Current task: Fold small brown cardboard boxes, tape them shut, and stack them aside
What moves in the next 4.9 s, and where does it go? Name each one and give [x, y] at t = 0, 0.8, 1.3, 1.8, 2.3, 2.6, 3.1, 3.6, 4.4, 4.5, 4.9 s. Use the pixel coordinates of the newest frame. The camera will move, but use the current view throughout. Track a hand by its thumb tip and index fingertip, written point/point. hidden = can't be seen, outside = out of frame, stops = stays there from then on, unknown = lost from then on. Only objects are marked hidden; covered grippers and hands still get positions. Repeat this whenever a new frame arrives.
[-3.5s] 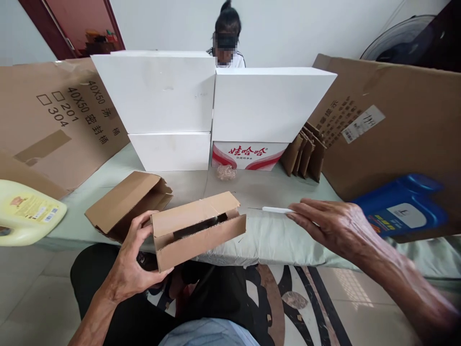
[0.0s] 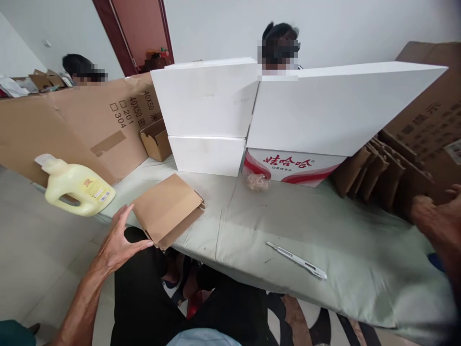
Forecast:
small brown cardboard box: [168, 210] [173, 207] [209, 212] [217, 218] [219, 219] [219, 220] [213, 220] [219, 219] [214, 220] [219, 221] [227, 221]
white utility knife: [298, 260] [298, 260] [298, 260] [286, 254] [299, 245] [296, 224] [272, 211] [288, 247] [275, 215] [292, 212] [307, 252]
left hand: [151, 236]/[131, 205] [151, 202]/[149, 199] [181, 233]/[174, 202] [183, 226]/[181, 217] [184, 231]/[186, 218] [185, 233]/[185, 221] [184, 232]/[183, 219] [183, 230]/[187, 218] [184, 235]/[192, 222] [182, 233]/[191, 219] [192, 217]/[197, 223]
right hand: [412, 185]/[434, 187] [215, 206]/[211, 195] [247, 234]/[246, 234] [281, 247]/[280, 242] [295, 243]/[291, 244] [288, 224]/[286, 227] [258, 212]/[245, 216] [280, 245]/[274, 243] [256, 217]/[251, 225] [288, 210]/[286, 217] [290, 237]/[284, 226]

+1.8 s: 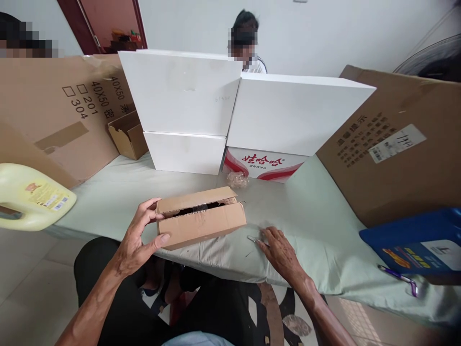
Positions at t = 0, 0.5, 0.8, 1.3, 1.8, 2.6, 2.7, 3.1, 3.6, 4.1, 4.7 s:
small brown cardboard box: [200, 217] [199, 219] [198, 220] [190, 221] [200, 219] [201, 222] [206, 222] [220, 223] [210, 230] [207, 235] [204, 230]
white utility knife: [264, 245] [275, 235] [276, 220] [258, 210] [265, 238] [258, 213] [272, 208] [283, 242] stops
left hand: [165, 230]/[161, 221] [166, 236]/[167, 221] [168, 238]/[167, 225] [166, 237]/[164, 223] [165, 235]/[169, 221] [166, 240]/[175, 225] [164, 238]/[174, 223] [176, 221]/[181, 226] [188, 209]/[203, 209] [210, 204]/[209, 211] [183, 165]/[175, 171]
right hand: [258, 238]/[258, 233] [270, 233]/[267, 235] [268, 219]/[266, 222] [242, 210]/[230, 214] [257, 236]/[252, 235] [240, 215]/[235, 223] [268, 206]/[265, 212] [267, 229]/[261, 219] [217, 237]/[218, 211] [205, 247]/[215, 225] [210, 247]/[216, 221]

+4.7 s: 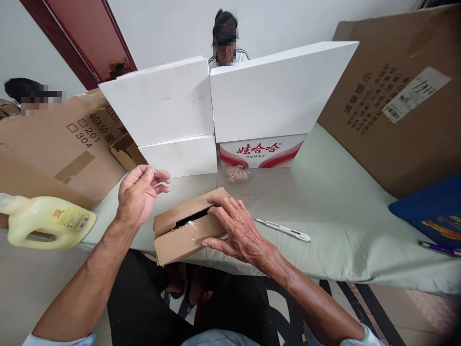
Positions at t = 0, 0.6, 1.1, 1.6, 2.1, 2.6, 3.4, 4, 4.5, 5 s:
small brown cardboard box: [190, 228] [190, 230] [191, 228] [192, 225] [185, 216] [193, 225] stops
piece of clear tape: [192, 229] [192, 227] [192, 225] [192, 224] [185, 250] [196, 199] [211, 206] [236, 168] [232, 174] hidden
left hand: [160, 171]/[157, 177] [189, 211]/[188, 223] [191, 216]/[188, 217] [184, 210]/[184, 222] [185, 237]/[181, 251] [194, 199]/[189, 210] [214, 201]/[210, 204] [151, 218]/[155, 217] [156, 226]/[162, 209] [153, 244]/[176, 210]
right hand: [200, 243]/[207, 218] [196, 234]/[206, 216] [195, 232]/[205, 215] [193, 227]/[203, 213] [193, 221]/[201, 206] [199, 221]/[203, 193] [212, 205]/[215, 210] [237, 165]/[234, 170] [232, 171]/[232, 173] [213, 200]/[213, 205]

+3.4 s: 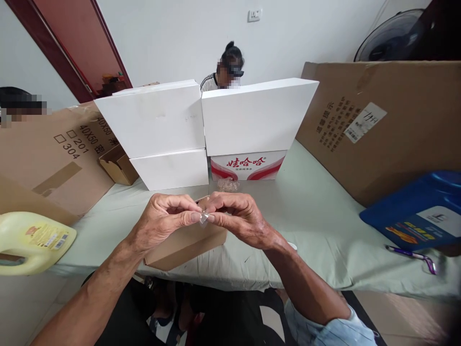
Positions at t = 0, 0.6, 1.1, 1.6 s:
piece of clear tape: [204, 218] [226, 180] [222, 185] hidden
left hand: [206, 213]/[202, 216] [141, 232]/[146, 230] [145, 240]/[153, 222] [141, 260]/[167, 223]
right hand: [204, 217]/[207, 222] [226, 177]/[224, 181] [222, 182]/[222, 184] [204, 211]/[204, 217]

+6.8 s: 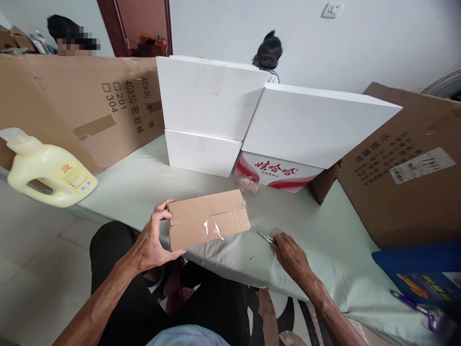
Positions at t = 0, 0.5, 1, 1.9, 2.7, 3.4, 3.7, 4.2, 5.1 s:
small brown cardboard box: [208, 220] [213, 228] [215, 229] [208, 228] [196, 225] [200, 220] [195, 216] [198, 224] [200, 251]
white utility knife: [272, 240] [238, 239] [235, 235] [290, 226] [278, 247] stops
piece of clear tape: [212, 227] [212, 227] [212, 227] [212, 227] [212, 227] [212, 227] [208, 234] [197, 219] [188, 208]
left hand: [182, 244]/[171, 218] [183, 251]/[178, 233] [183, 252]/[182, 233] [179, 247]/[174, 231] [164, 227]/[162, 229] [185, 235]/[194, 224] [205, 232]/[211, 235] [199, 216]/[201, 226] [193, 206]/[195, 206]
right hand: [274, 240]/[276, 247] [242, 241]/[237, 246] [242, 233]/[244, 245] [281, 226]/[278, 226] [217, 240]/[220, 217] [207, 247]/[206, 209] [204, 244]/[204, 208] [206, 244]/[206, 216] [217, 243]/[210, 228]

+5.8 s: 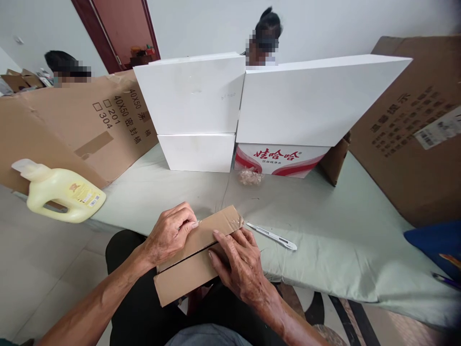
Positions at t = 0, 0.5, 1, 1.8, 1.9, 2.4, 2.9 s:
small brown cardboard box: [198, 255] [198, 253] [198, 255] [193, 246] [189, 246] [199, 257] [200, 263]
piece of clear tape: [197, 223] [179, 208] [197, 230] [215, 240] [216, 244] [266, 168] [255, 177]
left hand: [195, 217]/[192, 231] [177, 206]/[178, 218] [195, 242]/[205, 238] [213, 236]/[209, 222] [214, 241]/[209, 220] [178, 240]/[193, 240] [176, 250]/[195, 250]
right hand: [214, 248]/[211, 233] [215, 242]/[214, 229] [218, 239]/[215, 230] [217, 242]/[215, 245] [216, 245]/[214, 251] [267, 166]/[261, 170] [256, 180]/[253, 181]

